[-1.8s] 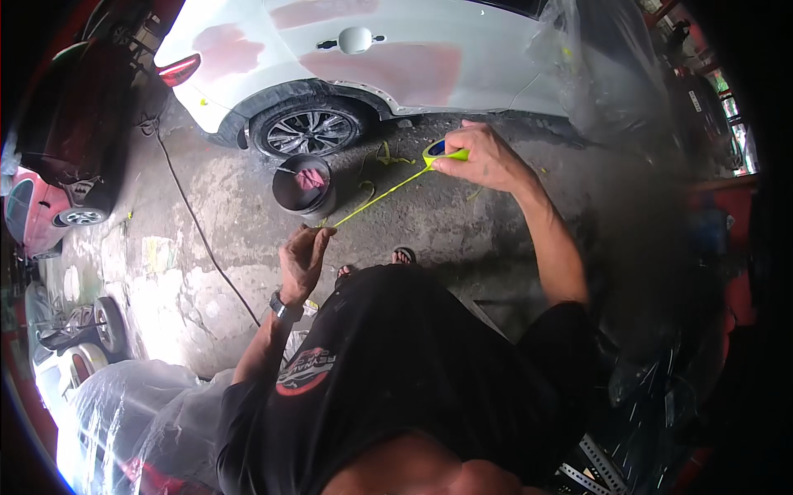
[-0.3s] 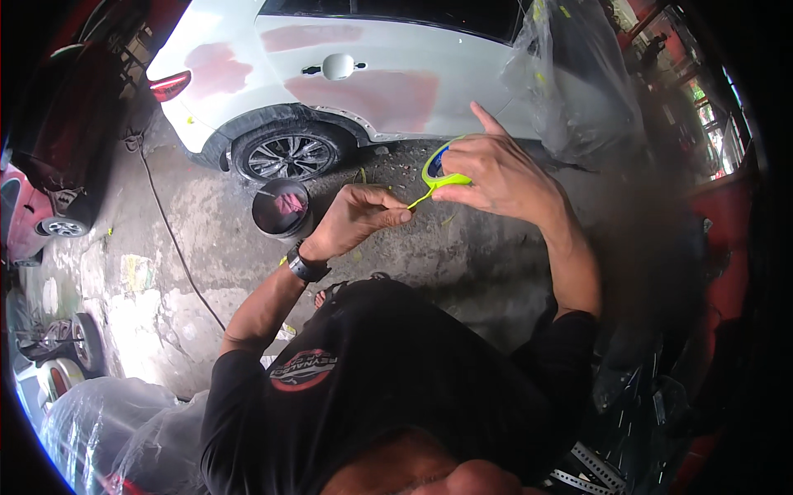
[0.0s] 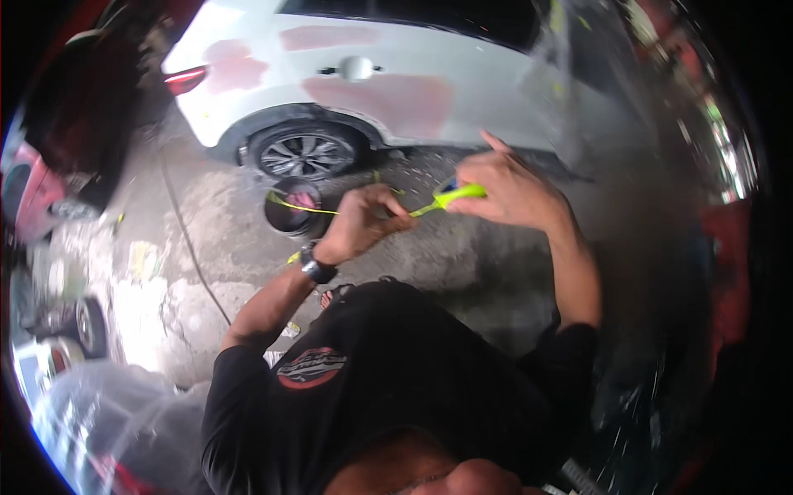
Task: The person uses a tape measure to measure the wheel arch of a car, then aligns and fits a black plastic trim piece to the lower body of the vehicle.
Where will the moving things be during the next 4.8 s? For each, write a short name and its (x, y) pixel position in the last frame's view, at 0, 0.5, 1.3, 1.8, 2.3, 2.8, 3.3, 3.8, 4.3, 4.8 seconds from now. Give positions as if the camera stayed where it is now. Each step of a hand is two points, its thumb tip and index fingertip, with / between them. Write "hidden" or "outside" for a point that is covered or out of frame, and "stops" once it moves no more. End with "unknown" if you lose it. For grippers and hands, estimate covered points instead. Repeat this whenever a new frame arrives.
yellow masking tape roll with blue core: (456, 192) (358, 202) (166, 181) (134, 155) (130, 91) (155, 51) (181, 17) outside outside outside
left hand: (414, 227)/(409, 223) (300, 253)/(299, 249) (109, 260)/(109, 259) (82, 224)/(83, 228) (90, 152)/(92, 151) (123, 69)/(126, 67) (142, 44)/(144, 43) outside outside outside
right hand: (460, 211)/(474, 194) (364, 213)/(372, 202) (184, 193)/(181, 193) (139, 162)/(144, 163) (134, 97)/(138, 95) (166, 56)/(169, 57) (179, 19)/(182, 20) outside outside outside

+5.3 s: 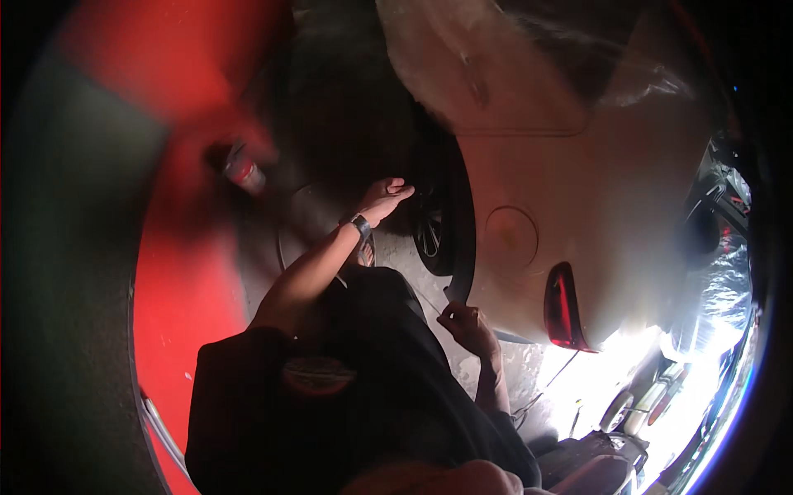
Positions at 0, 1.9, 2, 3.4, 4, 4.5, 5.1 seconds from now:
yellow masking tape roll with blue core: (451, 316) (404, 302) (405, 302) (397, 255) (386, 227) (394, 226) (387, 227)
clear plastic masking sheet: (520, 68) (508, 61) (504, 53) (463, 32) (417, 9) outside hidden
left hand: (413, 189)/(401, 181) (493, 65)/(497, 68) (487, 61)/(493, 64) (405, 48)/(411, 46) (422, 38)/(423, 24) outside (403, 93)/(409, 92)
right hand: (441, 318)/(446, 317) (401, 293)/(401, 300) (402, 291)/(403, 299) (386, 248)/(390, 254) (379, 223)/(383, 228) stops

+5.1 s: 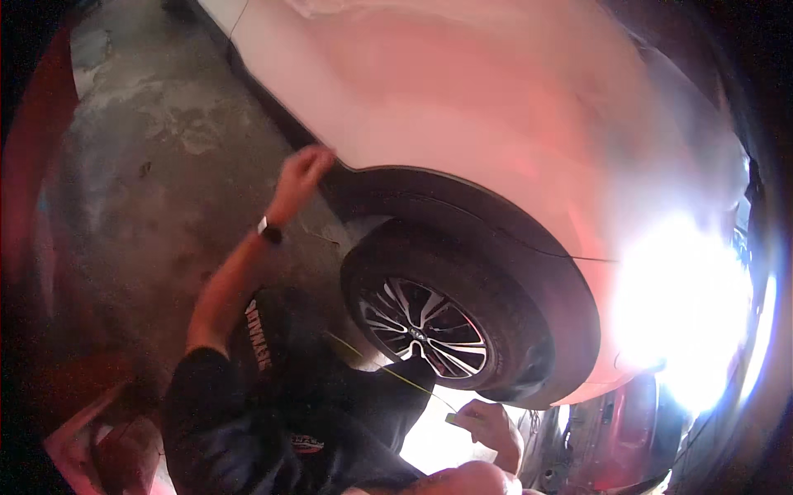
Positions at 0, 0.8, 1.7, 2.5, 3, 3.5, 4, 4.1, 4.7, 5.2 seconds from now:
yellow masking tape roll with blue core: (462, 420) (461, 415) (456, 418) (457, 412) (465, 413) (609, 360) hidden hidden hidden (626, 340)
left hand: (328, 157)/(332, 153) (461, 172)/(426, 112) (461, 140)/(425, 84) (453, 163)/(411, 109) (456, 163)/(418, 111) (418, 314)/(424, 302) (439, 151)/(431, 112) (456, 137)/(438, 85) (486, 150)/(460, 86) (469, 140)/(439, 81)
right hand: (450, 420)/(457, 420) (451, 415)/(456, 416) (448, 417)/(451, 419) (449, 413)/(454, 415) (459, 413)/(463, 413) (604, 361)/(608, 357) (626, 307)/(631, 306) (626, 307)/(632, 307) (632, 311)/(638, 315) (608, 345)/(625, 332)

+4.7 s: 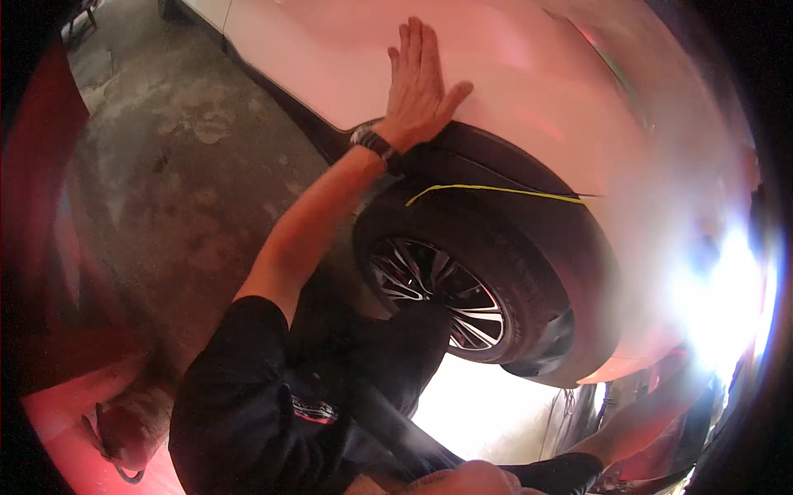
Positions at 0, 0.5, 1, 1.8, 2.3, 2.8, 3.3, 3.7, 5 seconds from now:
yellow masking tape roll with blue core: hidden (656, 309) (608, 363) (523, 367) (502, 364) (512, 361) (653, 330) (692, 255) hidden
left hand: (470, 91)/(430, 31) (449, 82)/(410, 31) (412, 76)/(375, 37) (259, 289)/(250, 277) (350, 108)/(374, 79) (414, 87)/(405, 50) (414, 286)/(426, 282) (408, 88)/(413, 85) (409, 37)/(408, 34)
right hand: (661, 270)/(668, 276) (634, 314)/(654, 298) (568, 377)/(585, 349) (506, 390)/(522, 378) (488, 384)/(496, 375) (499, 374)/(506, 372) (629, 318)/(633, 321) (693, 225)/(697, 235) unknown

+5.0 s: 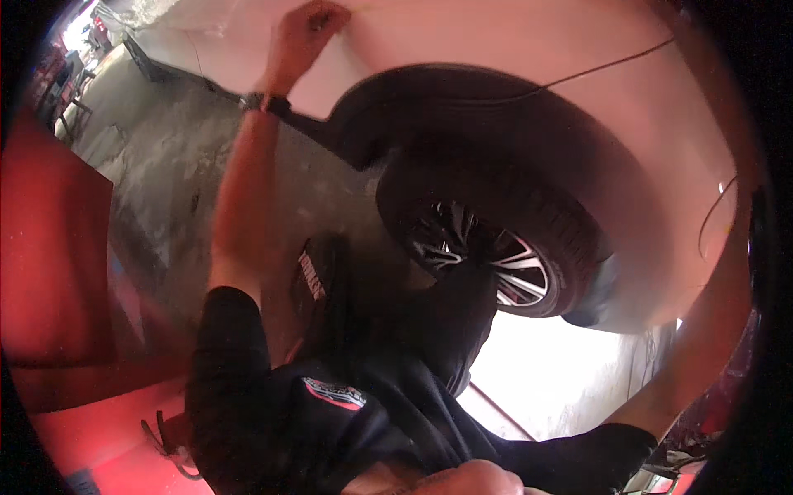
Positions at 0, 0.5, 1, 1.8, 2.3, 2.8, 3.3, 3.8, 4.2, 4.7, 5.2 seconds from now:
left hand: (342, 14)/(342, 12) (368, 6)/(367, 6) (369, 9)/(369, 5) (386, 20)/(384, 6) (460, 4)/(381, 8) (469, 2)/(391, 17) (467, 2)/(391, 14) (467, 8)/(396, 11) (469, 3)/(394, 12) outside/(389, 6) outside/(389, 9)

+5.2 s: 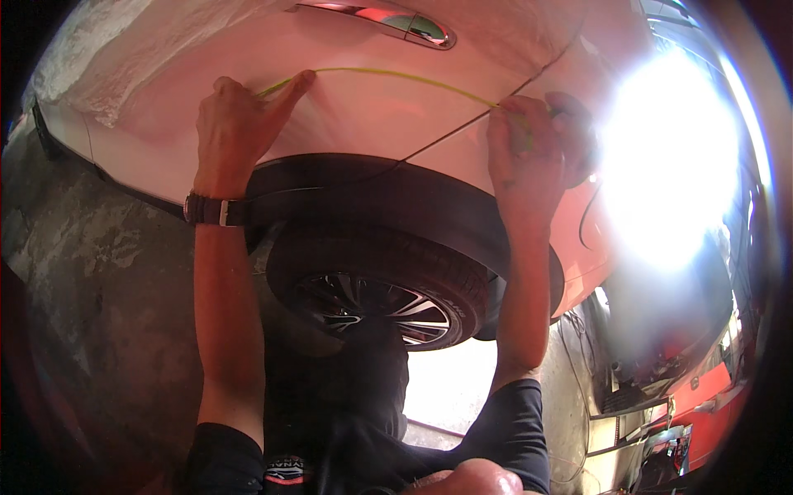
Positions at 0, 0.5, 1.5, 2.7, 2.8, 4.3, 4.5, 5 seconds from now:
yellow masking tape roll with blue core: (558, 139) (559, 133) (533, 123) (732, 360) (733, 363) (664, 222) (645, 193) (612, 151)
left hand: (313, 82)/(243, 102) (313, 81)/(248, 97) (292, 139)/(241, 112) (717, 272)/(692, 255) (714, 270)/(689, 260) (626, 180)/(623, 180) (612, 167)/(609, 168) (577, 139)/(576, 138)
right hand: (502, 117)/(509, 110) (495, 119)/(498, 116) (498, 153)/(507, 143) (734, 334)/(736, 332) (734, 339)/(735, 337) (658, 224)/(658, 224) (640, 194)/(641, 193) (611, 150)/(610, 155)

